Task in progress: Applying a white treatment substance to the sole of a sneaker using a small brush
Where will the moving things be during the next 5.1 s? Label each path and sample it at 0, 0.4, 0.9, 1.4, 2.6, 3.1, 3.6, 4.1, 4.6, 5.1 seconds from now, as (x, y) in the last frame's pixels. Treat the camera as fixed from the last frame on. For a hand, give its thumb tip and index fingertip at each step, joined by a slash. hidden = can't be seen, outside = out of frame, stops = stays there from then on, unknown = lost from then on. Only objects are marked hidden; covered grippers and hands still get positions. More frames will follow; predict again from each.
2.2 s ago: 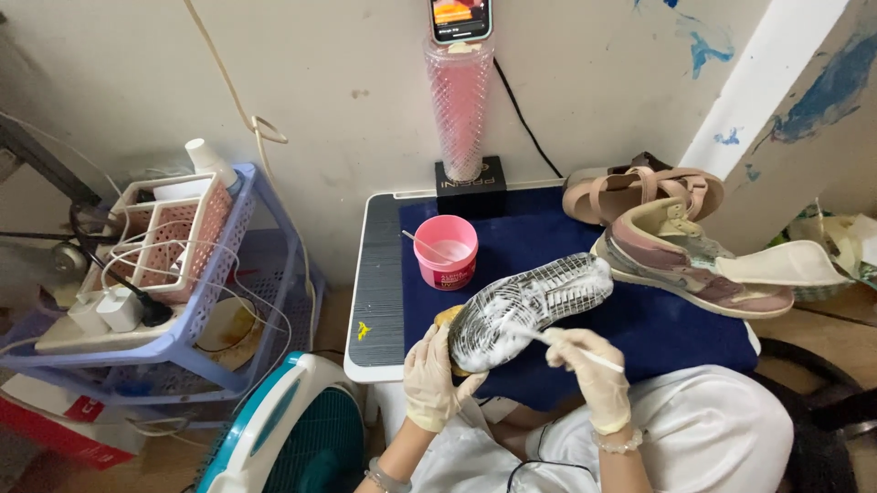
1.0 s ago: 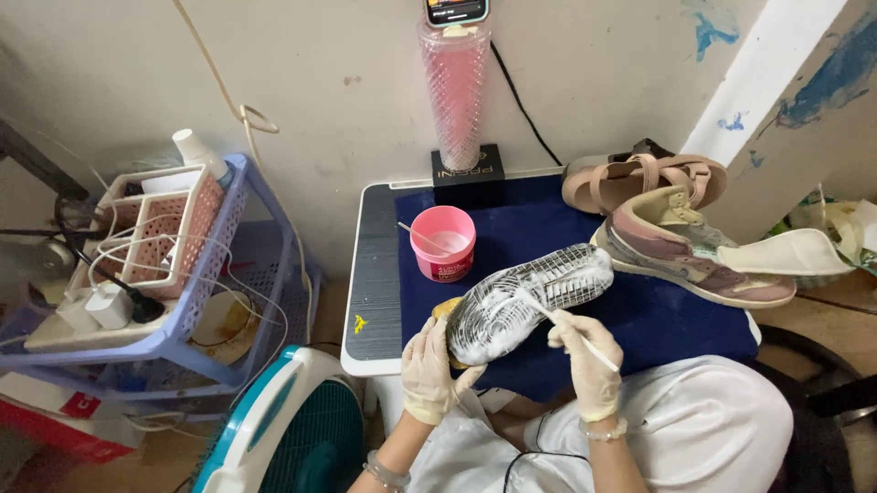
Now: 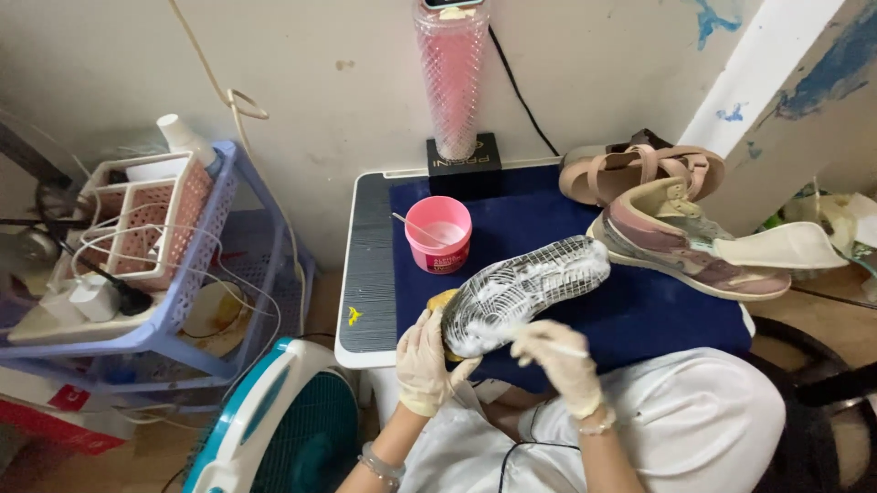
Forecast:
small white brush: (541, 344) (567, 335) (547, 338) (522, 350) (560, 335) (528, 346) (530, 345) (570, 320) (606, 290) (611, 299)
right hand: (529, 336)/(523, 329) (550, 324)/(544, 322) (534, 329)/(528, 321) (516, 344)/(510, 343) (540, 333)/(535, 324) (526, 346)/(517, 344) (519, 341)/(512, 341) (557, 317)/(554, 314) (596, 290)/(596, 278) (597, 282)/(594, 281)

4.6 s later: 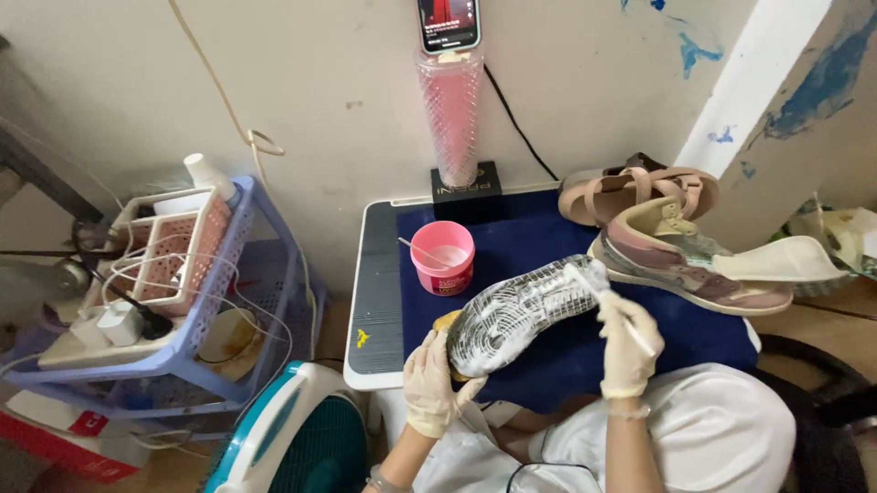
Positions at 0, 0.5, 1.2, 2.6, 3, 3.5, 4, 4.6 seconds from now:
small white brush: (612, 310) (617, 319) (622, 317) (576, 339) (581, 333) (588, 334) (602, 324) (540, 362)
right hand: (602, 310)/(601, 298) (602, 301)/(600, 301) (613, 309)/(613, 301) (571, 327)/(568, 322) (580, 331)/(576, 324) (581, 326)/(576, 319) (594, 321)/(589, 313) (536, 358)/(533, 359)

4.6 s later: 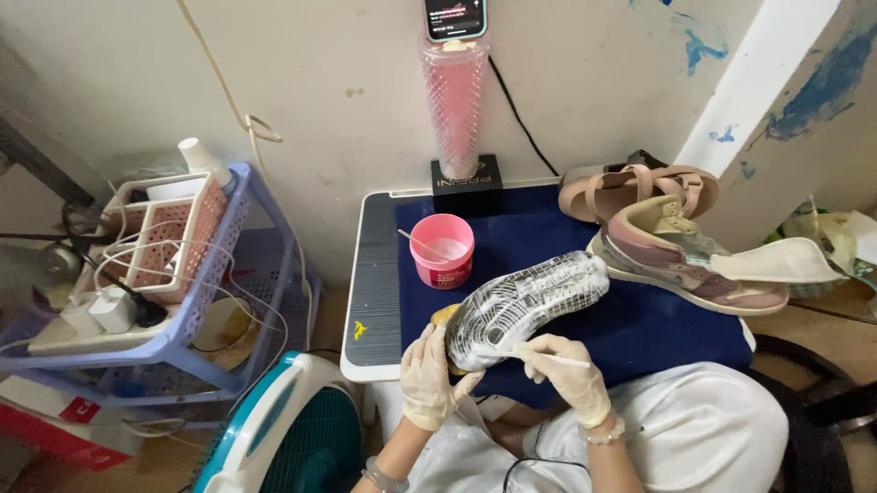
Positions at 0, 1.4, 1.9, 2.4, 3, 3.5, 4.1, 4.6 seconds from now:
small white brush: (534, 356) (554, 337) (566, 337) (557, 349) (538, 353) (572, 340) (612, 320) (575, 335)
right hand: (530, 352)/(527, 353) (542, 342)/(533, 330) (554, 334)/(546, 326) (542, 354)/(532, 341) (532, 353)/(526, 354) (559, 351)/(548, 334) (605, 314)/(600, 303) (565, 330)/(559, 322)

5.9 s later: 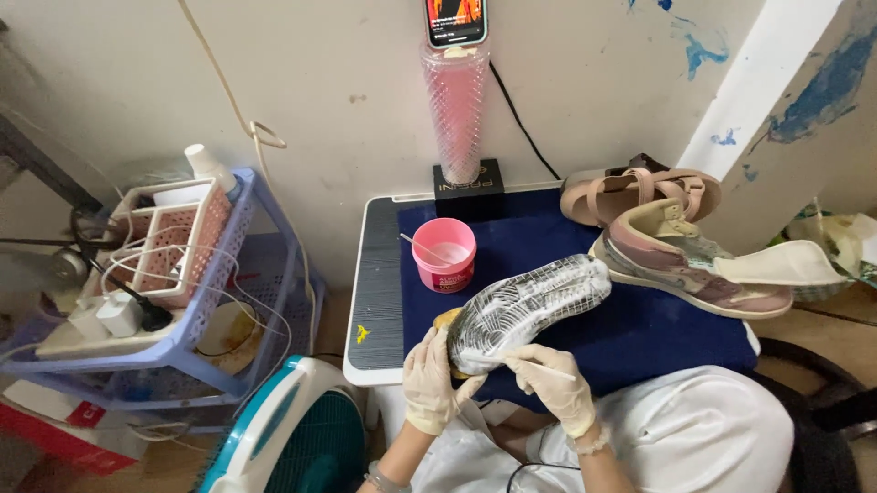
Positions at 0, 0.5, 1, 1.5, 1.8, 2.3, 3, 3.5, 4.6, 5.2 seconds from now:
small white brush: (525, 363) (524, 361) (528, 359) (528, 358) (571, 340) (555, 355) (580, 339) (584, 335) (539, 358) (589, 332)
right hand: (520, 362)/(512, 358) (515, 356)/(512, 352) (522, 356)/(518, 356) (519, 350)/(514, 350) (561, 334)/(558, 335) (541, 351)/(535, 348) (569, 347)/(570, 364) (572, 331)/(566, 330) (531, 359)/(532, 366) (582, 335)/(574, 327)

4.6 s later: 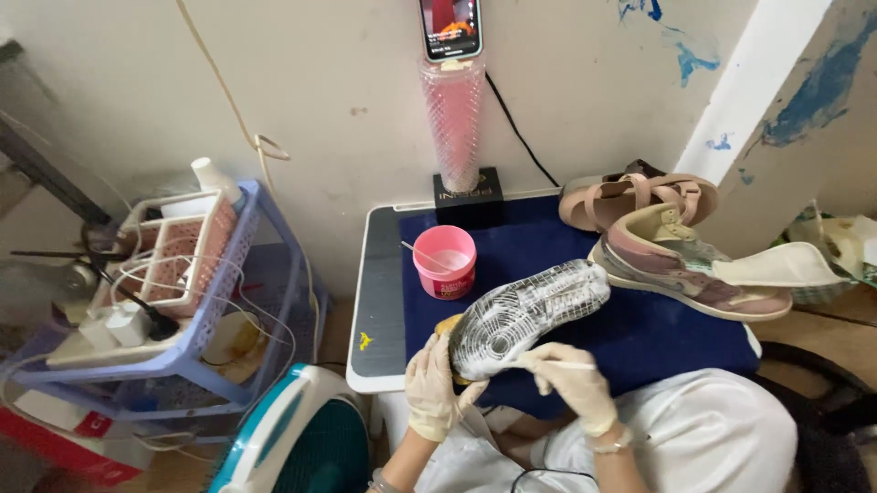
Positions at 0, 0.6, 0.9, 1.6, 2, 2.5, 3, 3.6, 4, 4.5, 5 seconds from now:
small white brush: (540, 363) (588, 336) (544, 359) (567, 349) (576, 342) (573, 343) (582, 339) (562, 350) (574, 341) (566, 348) (546, 363)
right hand: (531, 364)/(532, 371) (582, 339)/(574, 332) (534, 354)/(533, 359) (560, 347)/(551, 346) (566, 336)/(561, 338) (567, 340)/(560, 337) (571, 334)/(567, 337) (550, 342)/(547, 348) (566, 335)/(565, 345) (556, 344)/(553, 348) (538, 355)/(537, 362)

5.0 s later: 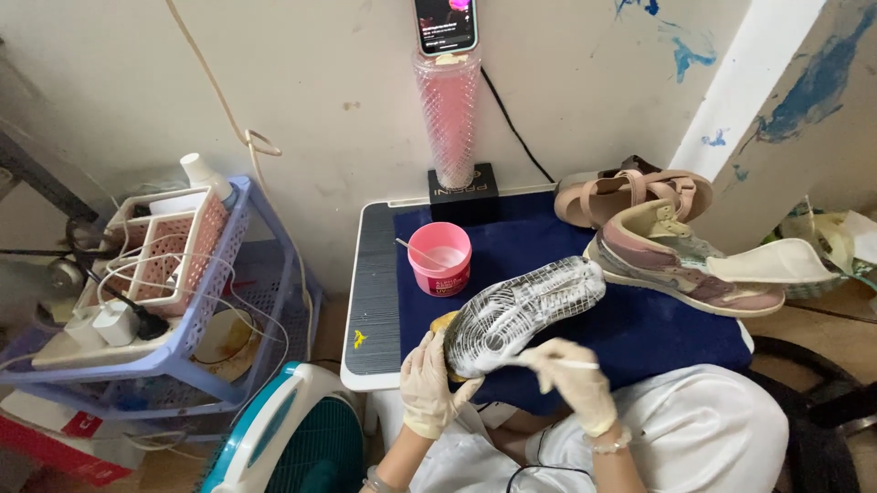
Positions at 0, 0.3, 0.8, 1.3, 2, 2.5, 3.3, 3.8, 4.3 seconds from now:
small white brush: (543, 362) (567, 347) (556, 349) (552, 358) (565, 344) (567, 342) (567, 343) (562, 341) (553, 348)
right hand: (534, 353)/(533, 360) (558, 340)/(555, 350) (550, 345)/(549, 356) (538, 350)/(539, 359) (554, 336)/(551, 352) (560, 334)/(554, 348) (561, 343)/(549, 348) (556, 335)/(546, 347) (548, 337)/(540, 354)

